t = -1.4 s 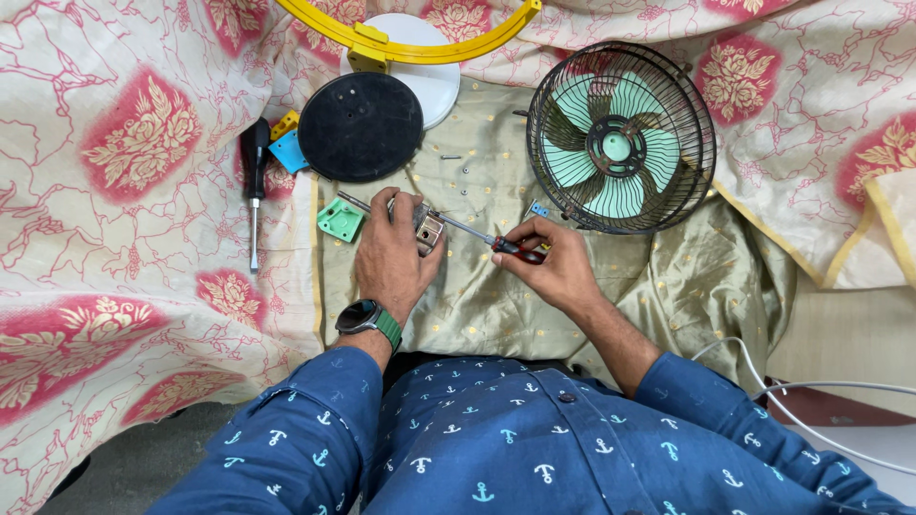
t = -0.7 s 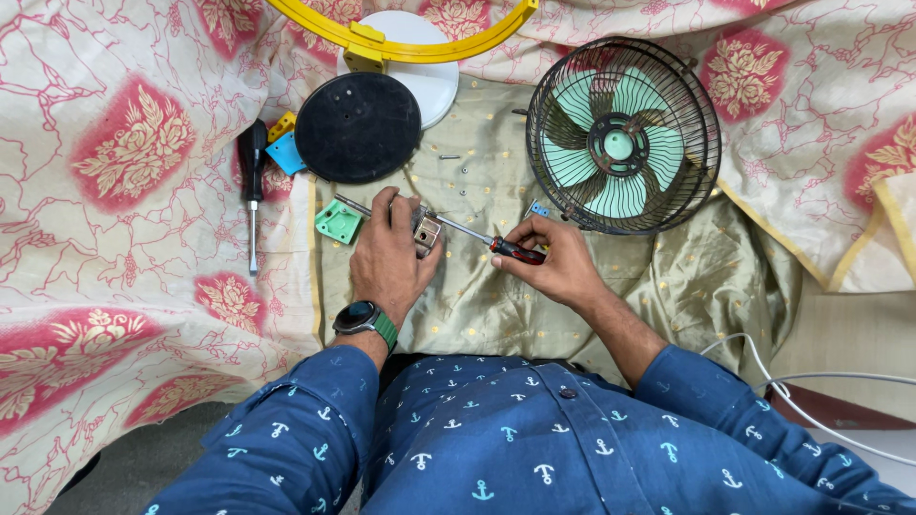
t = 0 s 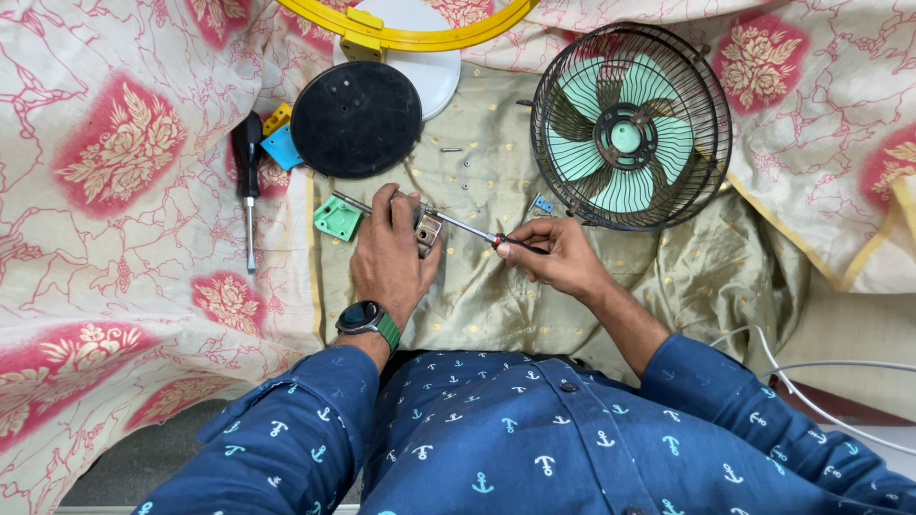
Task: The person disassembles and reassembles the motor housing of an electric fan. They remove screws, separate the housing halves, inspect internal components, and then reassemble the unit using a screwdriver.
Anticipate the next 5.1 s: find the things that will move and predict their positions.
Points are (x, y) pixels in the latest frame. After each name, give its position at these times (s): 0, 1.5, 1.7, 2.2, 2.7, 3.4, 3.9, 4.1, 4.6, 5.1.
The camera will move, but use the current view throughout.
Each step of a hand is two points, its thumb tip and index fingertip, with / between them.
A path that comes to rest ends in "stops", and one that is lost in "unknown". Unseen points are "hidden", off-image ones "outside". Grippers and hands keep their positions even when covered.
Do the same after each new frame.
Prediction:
metal fan motor: (417, 226) (417, 229) (417, 229) (417, 232) (418, 232) (417, 227) (410, 220) (412, 202) (439, 175) (454, 193)
red and black handled screwdriver: (501, 242) (503, 244) (503, 245) (504, 245) (505, 245) (502, 244) (532, 228) (538, 221) (518, 194) (524, 189)
left hand: (438, 235)/(411, 205) (438, 244)/(418, 197) (436, 247)/(416, 198) (437, 249)/(417, 197) (439, 248)/(419, 199) (439, 243)/(418, 195) (439, 227)/(394, 173) (438, 192)/(373, 160) (422, 152)/(415, 142) (469, 211)/(429, 141)
right hand: (502, 251)/(504, 249) (505, 258)/(510, 240) (505, 259)/(509, 241) (508, 257)/(509, 249) (509, 257)/(508, 257) (501, 256)/(499, 254) (537, 237)/(529, 237) (533, 231)/(527, 233) (497, 203)/(479, 192) (480, 225)/(489, 195)

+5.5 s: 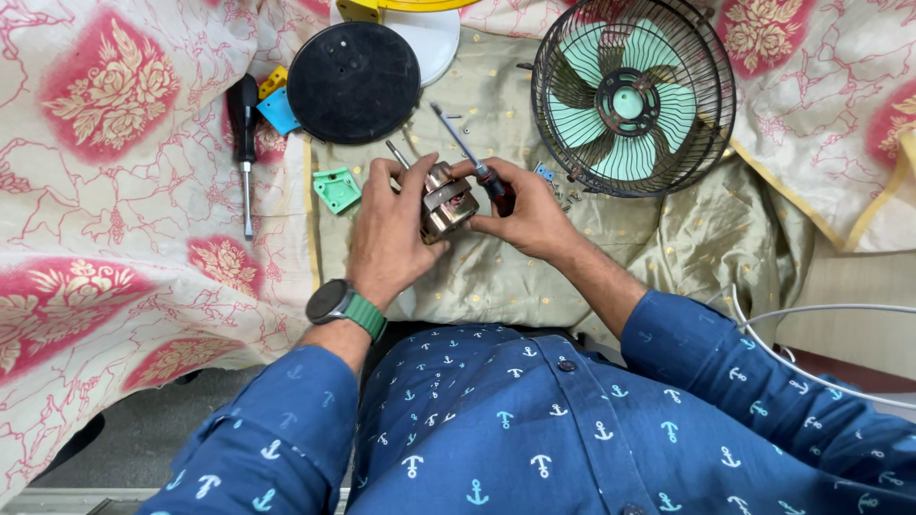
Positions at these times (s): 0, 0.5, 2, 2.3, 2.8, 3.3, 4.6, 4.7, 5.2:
metal fan motor: (442, 202) (427, 201) (418, 179) stops
red and black handled screwdriver: (484, 173) (464, 173) (509, 201) stops
left hand: (444, 246)/(428, 158) (438, 234)/(404, 170) (444, 194)/(416, 150) (447, 194)/(413, 151) (445, 190)/(410, 145) (443, 191)/(410, 149) stops
right hand: (466, 228)/(455, 178) (455, 225)/(437, 174) (512, 220)/(508, 189) (509, 219)/(505, 185) (508, 216)/(521, 192) (509, 203)/(512, 199) (510, 210)/(518, 193) (510, 208)/(516, 191) (514, 194)/(512, 215)

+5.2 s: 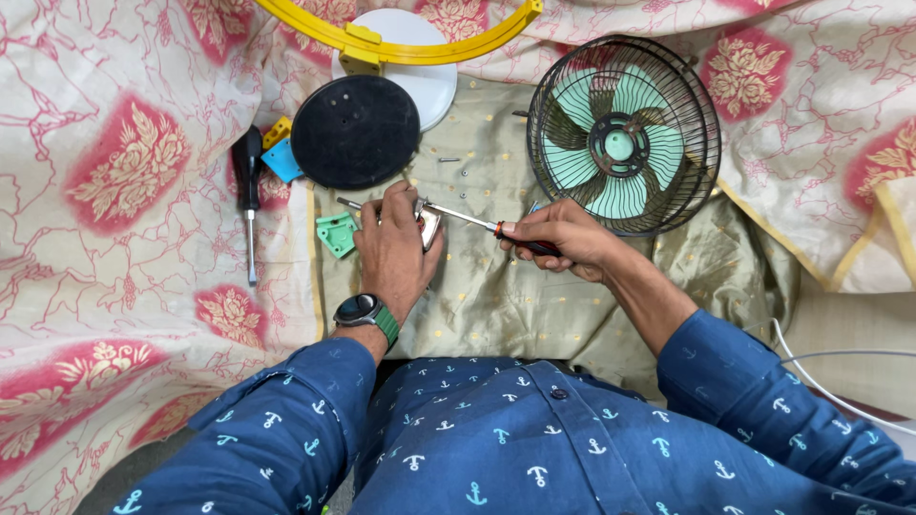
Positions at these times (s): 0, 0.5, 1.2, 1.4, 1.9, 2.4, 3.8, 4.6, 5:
metal fan motor: (417, 220) (413, 219) (425, 229) (422, 229) (421, 236) (421, 234) (411, 216) (428, 185) (426, 191)
red and black handled screwdriver: (502, 230) (502, 225) (508, 237) (507, 237) (509, 237) (510, 230) (489, 200) stops
left hand: (440, 234)/(411, 192) (452, 231)/(391, 168) (410, 166)/(437, 201) (412, 164)/(439, 199) (426, 178)/(437, 208) (429, 187)/(436, 211) (434, 238)/(387, 193) (412, 183)/(418, 177) (404, 189)/(417, 186)
right hand: (508, 230)/(507, 249) (508, 240)/(509, 220) (515, 255)/(499, 223) (515, 249)/(498, 220) (511, 247)/(497, 221) (514, 241)/(502, 223) (480, 237)/(510, 188) (496, 164)/(466, 179) (473, 197)/(461, 182)

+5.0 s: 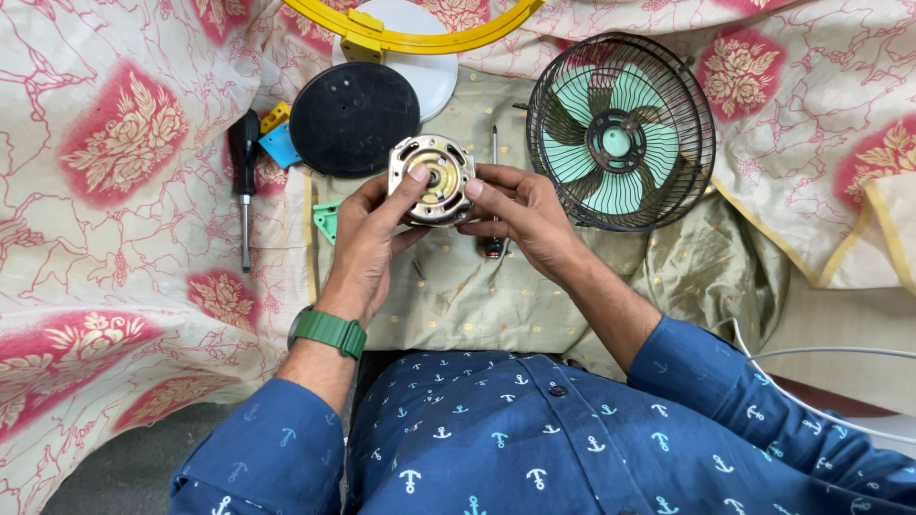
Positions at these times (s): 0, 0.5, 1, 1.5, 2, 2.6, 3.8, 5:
metal fan motor: (431, 180) (437, 265) (427, 247) (407, 225) (353, 210) (398, 232) (430, 215) (438, 221)
long thin metal screw: (418, 269) (418, 269) (418, 269) (418, 269) (418, 269) hidden (479, 203) (470, 211)
left hand: (412, 175)/(422, 175) (451, 230)/(447, 246) (440, 227)/(417, 221) (386, 195)/(406, 192) (326, 178)/(350, 174) (383, 204)/(381, 204) (390, 178)/(427, 182) (439, 190)/(425, 194)
right hand: (478, 188)/(464, 174) (465, 286)/(452, 228) (526, 235)/(533, 205) (575, 229)/(580, 224) (507, 238)/(513, 228) (440, 282)/(427, 271) (492, 208)/(488, 190) (487, 207)/(486, 195)

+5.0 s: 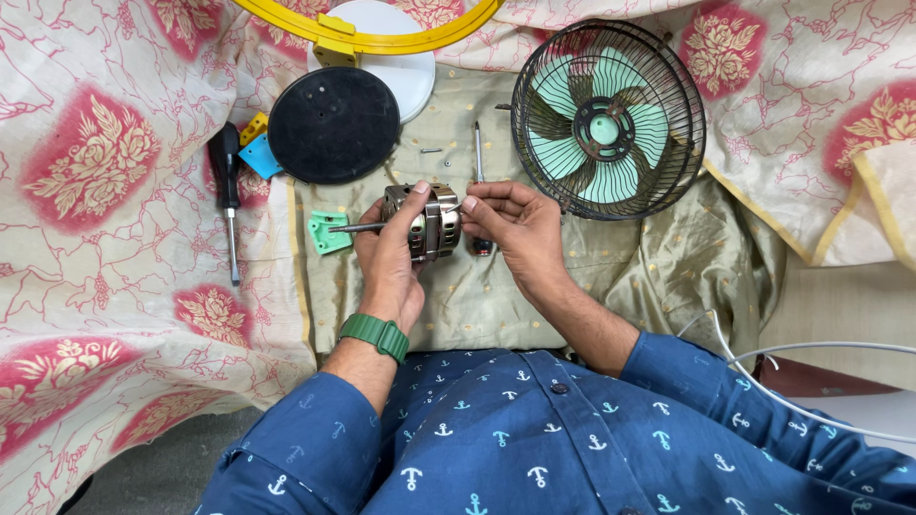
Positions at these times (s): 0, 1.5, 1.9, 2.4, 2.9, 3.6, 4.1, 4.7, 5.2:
metal fan motor: (422, 220) (424, 217) (421, 219) (411, 217) (415, 217) (411, 218) (411, 220) (407, 220) (450, 231)
left hand: (420, 189)/(408, 192) (432, 190)/(398, 192) (430, 193)/(395, 195) (419, 191)/(382, 196) (430, 192)/(388, 192) (430, 194)/(382, 195) (432, 197)/(382, 195) (418, 198)/(375, 204) (434, 215)/(410, 217)
right hand: (471, 202)/(471, 189) (472, 207)/(471, 205) (469, 210)/(468, 206) (460, 213)/(452, 202) (463, 208)/(462, 206) (462, 208)/(455, 215) (461, 209)/(452, 215) (445, 218)/(439, 199) (464, 230)/(463, 194)

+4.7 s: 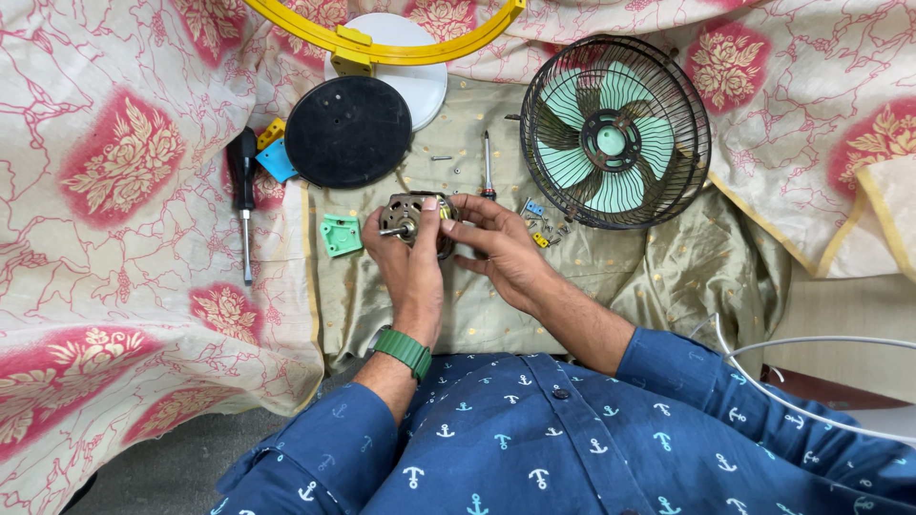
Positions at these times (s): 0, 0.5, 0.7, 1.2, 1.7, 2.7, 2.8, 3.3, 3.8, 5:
metal fan motor: (418, 226) (459, 238) (464, 246) (461, 259) (459, 254) (436, 255) (436, 257) (435, 254) (440, 252) (458, 261)
small metal nut: (457, 195) (457, 195) (457, 195) (457, 195) (457, 195) (460, 198) (461, 197) (452, 217) (466, 220) (468, 220)
left hand: (429, 204)/(387, 210) (445, 221)/(421, 223) (465, 227)/(442, 198) (468, 249)/(451, 223) (462, 240)/(445, 222) (434, 245)/(423, 225) (435, 244)/(424, 224) (434, 243)/(425, 223) (437, 244)/(430, 222) (468, 248)/(461, 228)
right hand: (455, 224)/(450, 206) (473, 237)/(473, 202) (480, 242)/(472, 210) (478, 257)/(463, 221) (476, 244)/(462, 217) (469, 204)/(463, 196) (469, 204)/(467, 196) (460, 216)/(460, 208) (477, 217)/(478, 202) (475, 225)/(470, 220)

